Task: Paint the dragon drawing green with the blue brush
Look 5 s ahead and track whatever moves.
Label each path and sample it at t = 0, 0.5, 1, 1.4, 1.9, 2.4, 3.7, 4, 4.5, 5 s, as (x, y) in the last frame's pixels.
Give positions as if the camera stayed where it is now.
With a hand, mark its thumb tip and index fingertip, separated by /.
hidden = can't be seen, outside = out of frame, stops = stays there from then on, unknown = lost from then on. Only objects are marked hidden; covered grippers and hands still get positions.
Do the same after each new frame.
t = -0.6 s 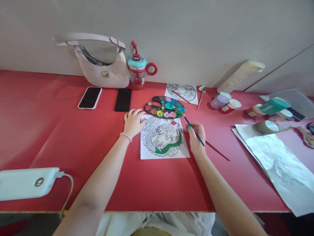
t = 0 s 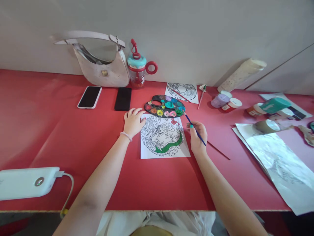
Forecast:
blue paintbrush: (194, 128) (199, 126) (198, 126) (196, 126) (200, 126) (204, 145) (194, 165) stops
right hand: (189, 125)/(190, 123) (195, 124)/(194, 123) (194, 124)/(192, 122) (193, 124)/(191, 123) (198, 125)/(195, 122) (189, 135)/(191, 135) (166, 151)/(172, 156) stops

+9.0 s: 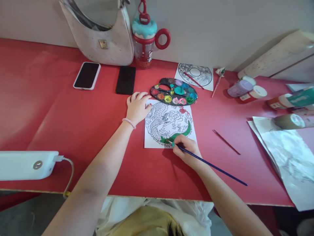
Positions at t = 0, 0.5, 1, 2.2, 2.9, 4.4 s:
blue paintbrush: (206, 162) (206, 162) (210, 165) (207, 125) (197, 123) (220, 115)
right hand: (175, 146)/(176, 147) (175, 145)/(176, 147) (178, 146)/(179, 147) (170, 126)/(178, 132) (166, 127)/(179, 133) (210, 100)/(201, 105)

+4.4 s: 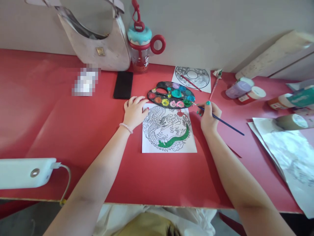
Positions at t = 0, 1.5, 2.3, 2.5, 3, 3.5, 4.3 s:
blue paintbrush: (217, 118) (203, 129) (195, 130) stops
right hand: (207, 103)/(198, 108) (173, 126)/(176, 133) (164, 135)/(175, 138) stops

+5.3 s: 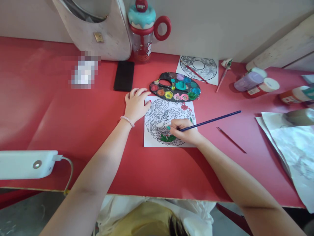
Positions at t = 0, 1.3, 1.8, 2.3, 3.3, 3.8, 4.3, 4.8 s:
blue paintbrush: (203, 123) (203, 124) (202, 124) (203, 123) (202, 124) (202, 124) (203, 123) (226, 111)
right hand: (169, 128)/(180, 132) (168, 129)/(180, 133) (168, 129)/(179, 133) (169, 128)/(180, 133) (168, 128)/(180, 133) (168, 128)/(179, 132) (167, 127)/(179, 132) (212, 92)/(204, 99)

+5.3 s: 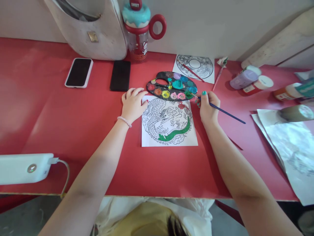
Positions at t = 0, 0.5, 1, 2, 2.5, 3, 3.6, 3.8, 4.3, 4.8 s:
blue paintbrush: (218, 108) (220, 108) (211, 119) (199, 122) (199, 121) (199, 122) (199, 121) (199, 121) (204, 129) (202, 123)
right hand: (203, 90)/(197, 98) (207, 89)/(198, 97) (173, 122)/(179, 127) (162, 128)/(175, 131) (162, 127)/(176, 131) (163, 127)/(176, 131) (162, 127)/(176, 130) (162, 127)/(176, 130) (163, 132)/(172, 135) (164, 130)/(175, 133)

